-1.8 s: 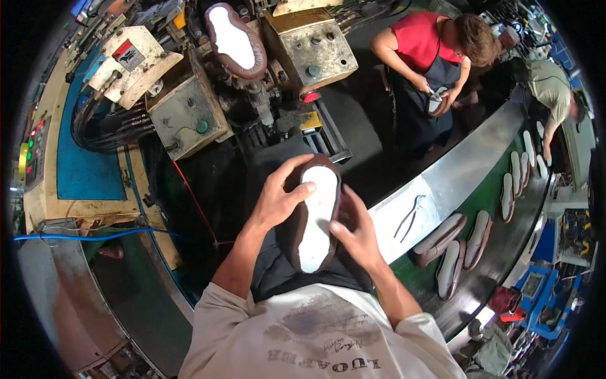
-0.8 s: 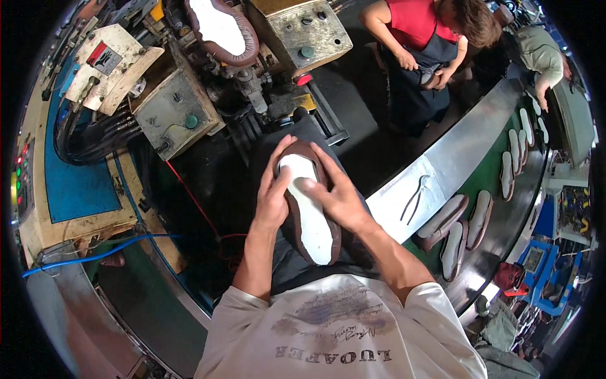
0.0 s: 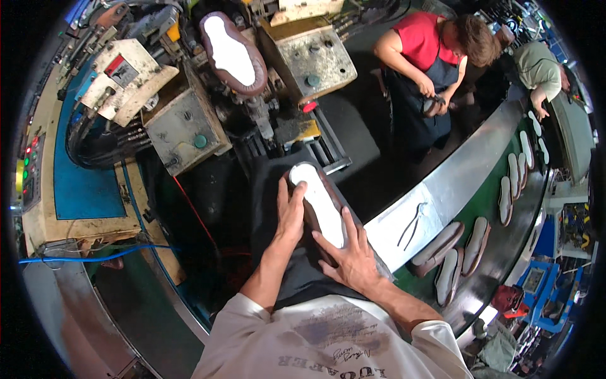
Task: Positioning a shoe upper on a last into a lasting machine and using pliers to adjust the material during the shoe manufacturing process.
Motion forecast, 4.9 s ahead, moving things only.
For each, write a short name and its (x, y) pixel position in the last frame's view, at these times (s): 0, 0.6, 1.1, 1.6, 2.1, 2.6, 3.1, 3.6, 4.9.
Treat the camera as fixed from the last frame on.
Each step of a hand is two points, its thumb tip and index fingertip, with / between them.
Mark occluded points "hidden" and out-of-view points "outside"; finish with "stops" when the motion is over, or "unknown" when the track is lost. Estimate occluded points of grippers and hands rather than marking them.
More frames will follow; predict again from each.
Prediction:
brown shoe on last with white insole: (319, 208) (323, 195) (265, 41) (227, 45) (214, 29) (201, 11) (204, 17) stops
brown shoe on last with white insole: (232, 52) (232, 52) (218, 74) (177, 196) (212, 186) (219, 159) (208, 147) (263, 152) hidden
brown shoe on last with white insole: (449, 276) (449, 276) (449, 276) (449, 276) (449, 276) (449, 276) (449, 276) (449, 276) (438, 282)
left hand: (301, 183)/(294, 172) (272, 147)/(273, 143) (210, 73)/(217, 63) (143, 206)/(192, 177) (182, 191)/(221, 180) (193, 158)/(227, 156) (182, 147)/(211, 143) (241, 177)/(246, 145) (212, 200)/(213, 191)
right hand: (325, 264)/(315, 235) (336, 254)/(325, 230) (285, 106)/(263, 68) (233, 98)/(220, 64) (213, 80)/(205, 43) (191, 50)/(191, 17) (193, 85)/(205, 41) (294, 154)/(275, 151) (430, 272)/(441, 274)

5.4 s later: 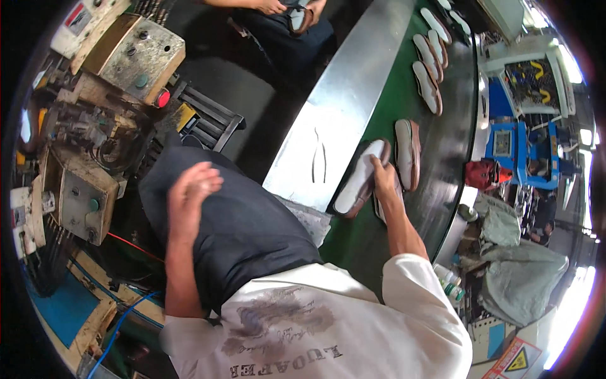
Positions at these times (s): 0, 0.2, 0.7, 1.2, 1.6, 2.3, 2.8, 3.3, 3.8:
brown shoe on last with white insole: (362, 178) (364, 164) (186, 233) (187, 235) (190, 234) (200, 220) (196, 221) (180, 211) (197, 204)
metal lasting pliers: (319, 154) (319, 154) (319, 154) (319, 154) (319, 154) (319, 154) (319, 154) (319, 154) (322, 140)
left hand: (205, 180)/(208, 164) (283, 191)/(273, 166) (179, 202)/(158, 174) (156, 205)/(156, 175) (167, 200)/(160, 178) (172, 194)/(169, 172) (173, 192)/(175, 169) (136, 208)/(131, 194) (211, 232)/(189, 222)
right hand: (371, 155)/(373, 159) (394, 147)/(391, 142) (236, 239)/(235, 197) (182, 204)/(186, 163) (182, 206)/(179, 167) (191, 191)/(194, 158) (190, 187)/(181, 167) (225, 216)/(213, 175) (314, 147)/(327, 135)

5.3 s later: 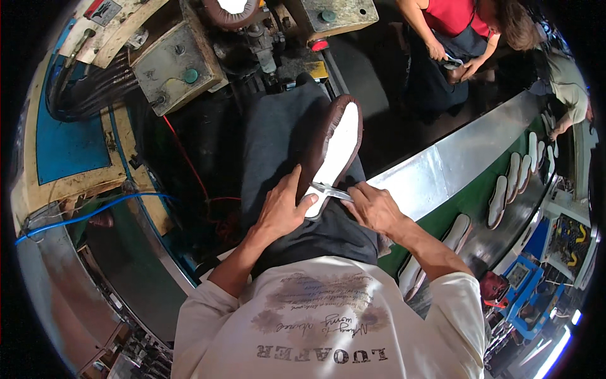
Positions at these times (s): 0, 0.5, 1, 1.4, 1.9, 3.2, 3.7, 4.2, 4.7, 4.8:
brown shoe on last with white insole: (231, 8) (231, 8) (231, 8) (231, 8) (231, 8) (231, 8) (231, 8) outside (140, 131) (150, 135)
brown shoe on last with white insole: (331, 154) (337, 157) (333, 158) (330, 159) (324, 160) (303, 154) (313, 151) outside outside outside
metal lasting pliers: (337, 193) (359, 194) (347, 180) (369, 168) (392, 209) stops
left hand: (314, 197)/(296, 166) (318, 185)/(301, 156) (319, 199)/(301, 159) (314, 195)/(300, 150) (295, 176)/(329, 142) (306, 124)/(285, 107) (279, 114)/(283, 103) outside (137, 191)/(140, 135) (146, 198)/(146, 139)
right hand: (347, 203)/(355, 197) (367, 208)/(372, 199) (359, 188)/(365, 180) (375, 184)/(382, 173) (351, 194)/(356, 146) (318, 212)/(297, 190) (334, 213)/(312, 191) (330, 83)/(309, 25) (225, 21)/outside (222, 19)/outside

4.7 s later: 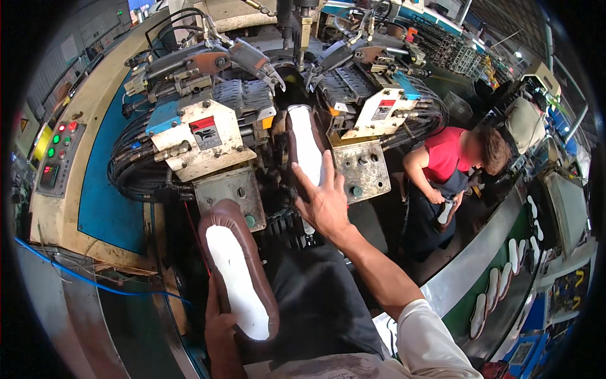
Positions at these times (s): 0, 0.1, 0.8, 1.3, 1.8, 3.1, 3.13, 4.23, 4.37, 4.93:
brown shoe on last with white insole: (238, 273) (244, 277) (290, 251) (279, 257) (203, 328) hidden hidden hidden hidden hidden
brown shoe on last with white insole: (306, 150) (303, 150) (289, 103) (292, 106) (309, 118) stops
brown shoe on last with white insole: hidden hidden hidden hidden hidden (459, 328) (461, 324) (391, 329) (396, 325) (398, 321)
left hand: (235, 316)/(219, 266) (239, 322)/(223, 271) (294, 288)/(268, 245) (291, 289)/(256, 252) (203, 335)/(184, 327) (407, 330)/(407, 312) (411, 323)/(408, 306) (343, 295)/(342, 279) (346, 295)/(347, 279) (348, 295)/(351, 283)
right hand: (300, 200)/(293, 166) (298, 197)/(292, 165) (282, 129)/(280, 105) (273, 170)/(283, 126) (307, 280)/(305, 265) (419, 334)/(415, 328) (422, 325)/(414, 319) (364, 317)/(366, 285) (372, 312)/(370, 280) (365, 306)/(363, 277)

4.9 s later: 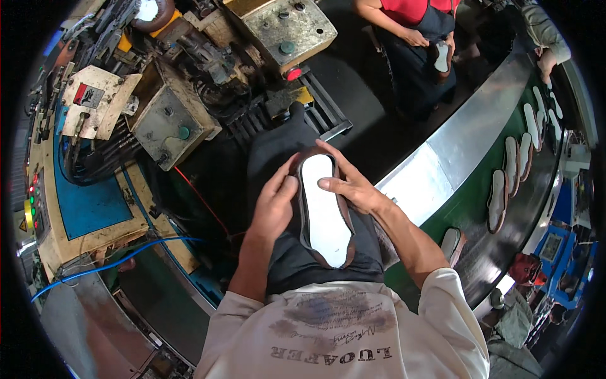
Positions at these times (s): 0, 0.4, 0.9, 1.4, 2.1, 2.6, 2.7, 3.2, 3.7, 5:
brown shoe on last with white insole: (151, 11) (151, 11) (151, 11) (151, 11) (167, 47) (152, 189) (155, 195) (186, 202) (196, 150) (196, 253)
brown shoe on last with white insole: (325, 208) (323, 209) (319, 200) (316, 190) (255, 55) (173, 33) (174, 34) (163, 29) (147, 8) (155, 10)
left hand: (293, 174)/(301, 156) (311, 183)/(302, 160) (317, 232)/(306, 194) (281, 151)/(281, 143) (173, 42)/(180, 37) (155, 212)/(187, 187) (149, 222)/(192, 190) (180, 213)/(217, 189) (196, 163)/(228, 148) (206, 257)/(206, 242)
right hand: (320, 184)/(319, 145) (316, 192)/(327, 150) (340, 247)/(327, 221) (342, 244)/(318, 228) (292, 142)/(265, 101) (198, 90)/(175, 62) (200, 90)/(179, 61) (190, 80)/(168, 56) (161, 42)/(148, 21) (263, 154)/(266, 141)

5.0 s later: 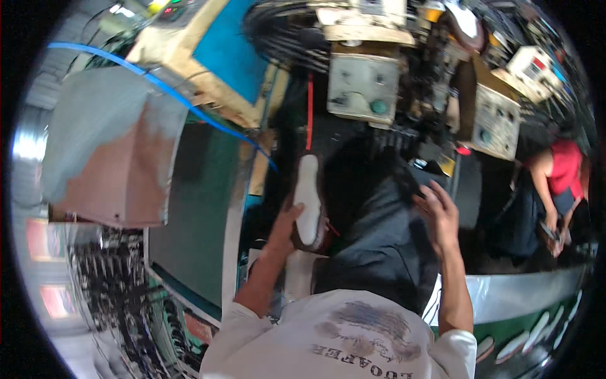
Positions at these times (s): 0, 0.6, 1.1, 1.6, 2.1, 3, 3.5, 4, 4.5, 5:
brown shoe on last with white insole: (448, 353) (448, 353) (429, 362) (499, 283) (446, 273) (443, 259) (440, 256) (435, 263) (442, 272) (443, 263)
left hand: (298, 208)/(301, 194) (295, 150)/(297, 140) (452, 234)/(457, 225) (461, 271)/(472, 250) (403, 270)/(417, 249) (450, 229)/(458, 211) (444, 231)/(455, 214) (441, 241)/(457, 224) (436, 230)/(446, 220) (413, 264)/(419, 229)
right hand: (428, 191)/(428, 181) (457, 332)/(457, 333) (398, 355)/(409, 362) (480, 278)/(473, 267) (434, 287)/(432, 274) (434, 243)/(454, 218) (430, 243)/(465, 226) (434, 259)/(463, 220) (446, 246)/(457, 224) (424, 274)/(438, 256)

